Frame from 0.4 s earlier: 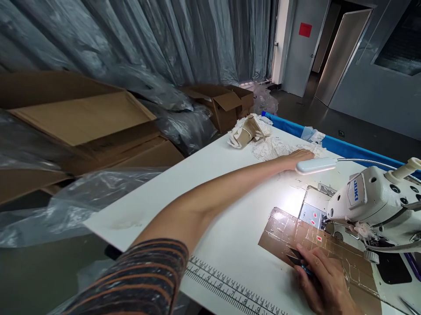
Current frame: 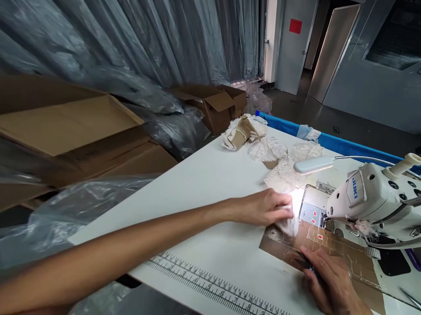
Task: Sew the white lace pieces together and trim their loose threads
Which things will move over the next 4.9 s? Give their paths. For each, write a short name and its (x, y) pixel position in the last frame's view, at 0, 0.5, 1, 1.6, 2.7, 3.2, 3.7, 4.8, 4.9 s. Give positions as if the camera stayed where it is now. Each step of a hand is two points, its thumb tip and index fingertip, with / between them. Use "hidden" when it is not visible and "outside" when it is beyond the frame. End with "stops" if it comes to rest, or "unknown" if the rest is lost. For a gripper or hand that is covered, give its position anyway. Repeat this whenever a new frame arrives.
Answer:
blue thread snips: (309, 265) (332, 249) (336, 273) hidden hidden hidden hidden outside outside
chain of sewn white lace pieces: (287, 188) (280, 215) (291, 228) (290, 236) (299, 239) (287, 273) (287, 273) (283, 264) (282, 265)
stack of white lace pieces: (267, 149) (267, 149) (267, 149) (270, 150) (229, 185) stops
brown cardboard pattern piece: (271, 164) (271, 164) (271, 164) (280, 162) (228, 214) stops
left hand: (293, 214)/(280, 219) (284, 218)/(289, 188) (282, 279)/(281, 266) (283, 169)/(285, 151) (276, 281)/(284, 258) outside outside outside outside
right hand: (310, 268)/(298, 246) (326, 251)/(319, 229) (328, 271)/(321, 248) (314, 286)/(302, 267) unknown

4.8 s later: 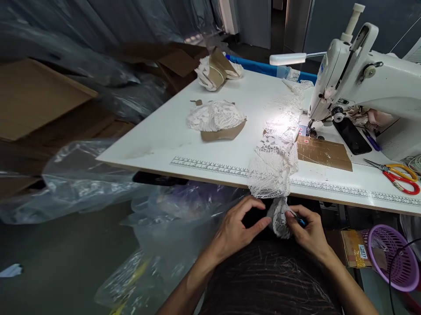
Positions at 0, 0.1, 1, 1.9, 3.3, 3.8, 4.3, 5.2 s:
blue thread snips: (298, 219) (296, 225) (286, 218) (280, 216) hidden hidden (299, 238) (278, 215)
white lace piece: hidden hidden (275, 239) (266, 239) hidden hidden (273, 254) (264, 251)
left hand: (269, 216)/(267, 211) (267, 213)/(269, 202) (275, 220)/(276, 219) (273, 217)/(273, 223) unknown
right hand: (285, 216)/(278, 217) (282, 222)/(275, 225) (287, 219)/(278, 221) (280, 214)/(284, 229) unknown

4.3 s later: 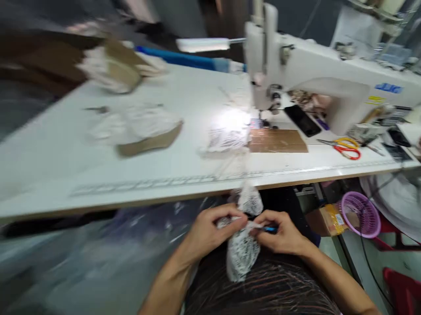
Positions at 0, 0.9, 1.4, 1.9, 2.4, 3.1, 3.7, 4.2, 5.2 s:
blue thread snips: (268, 229) (240, 216) (243, 218) (300, 155) stops
white lace piece: (241, 255) (229, 256) (227, 257) (229, 256) (232, 238) (245, 239) (253, 234) (254, 233) (254, 223)
white lace piece: hidden (235, 238) (233, 239) (239, 239) (280, 208) (260, 225) (259, 228) (255, 231) (255, 222)
left hand: (243, 219)/(241, 225) (233, 224)/(240, 225) (235, 223)/(238, 228) (248, 225)/(247, 230) (248, 224)/(247, 217) (260, 229)/(264, 217) (259, 217)/(258, 219) (253, 224)/(250, 226) (247, 215)/(242, 205)
right hand: (247, 236)/(248, 234) (237, 213)/(247, 226) (243, 214)/(247, 223) (262, 202)/(256, 187) (286, 203)/(287, 208) (264, 211)/(264, 219) (264, 220)/(267, 227) (260, 225)/(264, 231) (251, 222)/(251, 210)

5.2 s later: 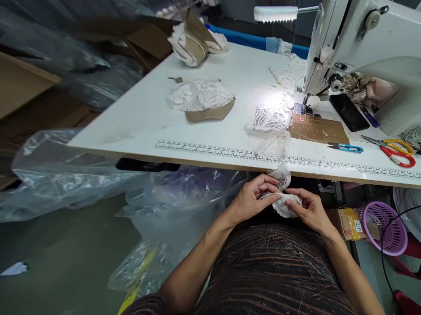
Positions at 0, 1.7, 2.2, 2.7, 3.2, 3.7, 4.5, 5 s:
stack of white lace pieces: (201, 95) (207, 96) (182, 71) (240, 215) (262, 210) (244, 223) (198, 82) (202, 96)
left hand: (281, 196)/(277, 185) (198, 92)/(191, 90) (147, 32)/(181, 63) (221, 186)/(246, 185) (250, 221)/(265, 197) unknown

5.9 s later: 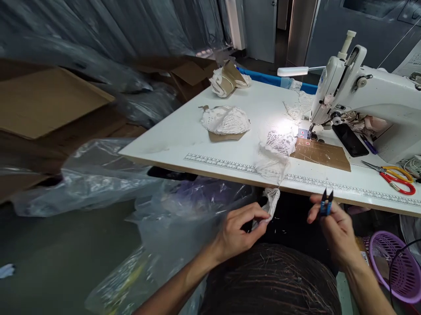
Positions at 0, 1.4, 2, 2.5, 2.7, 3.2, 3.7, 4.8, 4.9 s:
blue thread snips: (326, 205) (268, 217) (271, 213) (289, 221) (290, 251) (280, 215) (276, 217) (307, 208) (300, 210)
chain of sewn white lace pieces: (276, 156) (274, 162) (274, 158) (277, 162) (271, 178) (271, 168) stops
white lace piece: (270, 204) (259, 239) (262, 236) (245, 213) (248, 220) (257, 238) (255, 238) (271, 238) (276, 242)
white lace piece: hidden (270, 198) (270, 198) (272, 214) (265, 252) (261, 234) (259, 233) (295, 216) (286, 216)
left hand: (268, 220)/(268, 223) (265, 220)/(265, 222) (265, 216)/(267, 221) (262, 208)/(264, 207) (273, 222)/(283, 216) (273, 221)/(275, 223) (273, 217)/(272, 223) (283, 231)/(281, 230) (287, 230)/(284, 231)
right hand: (318, 210)/(315, 201) (267, 213)/(275, 231) (274, 212)/(276, 226) (272, 220)/(277, 231) (272, 257)/(278, 268) (285, 212)/(277, 228) (276, 213)/(274, 228) (297, 204)/(298, 209) (290, 207)/(290, 212)

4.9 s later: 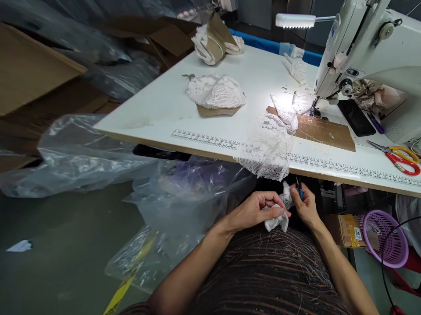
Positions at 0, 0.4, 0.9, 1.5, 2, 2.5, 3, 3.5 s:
blue thread snips: (300, 190) (293, 198) (298, 199) (296, 199) (294, 193) (301, 188) (292, 187) (279, 235)
chain of sewn white lace pieces: (270, 144) (270, 144) (270, 144) (270, 144) (270, 144) (270, 144) (270, 149) (275, 156)
white lace piece: (276, 220) (280, 212) (278, 206) (282, 205) (280, 201) (266, 198) (261, 200) hidden
white lace piece: (286, 196) (280, 209) (278, 205) (283, 205) (280, 200) (267, 197) (262, 199) hidden
left hand: (287, 209)/(284, 210) (281, 197)/(274, 198) (279, 198)/(279, 187) (280, 197)/(273, 194) (275, 204)/(276, 186) (267, 187)/(266, 182) (240, 178)/(247, 180) (264, 208)/(285, 204)
right hand: (290, 187)/(290, 192) (281, 203)/(279, 203) (284, 199)/(281, 195) (284, 199)/(279, 201) (283, 194)/(281, 198) (287, 182)/(288, 187) (283, 182)/(279, 185) (265, 240)/(267, 245)

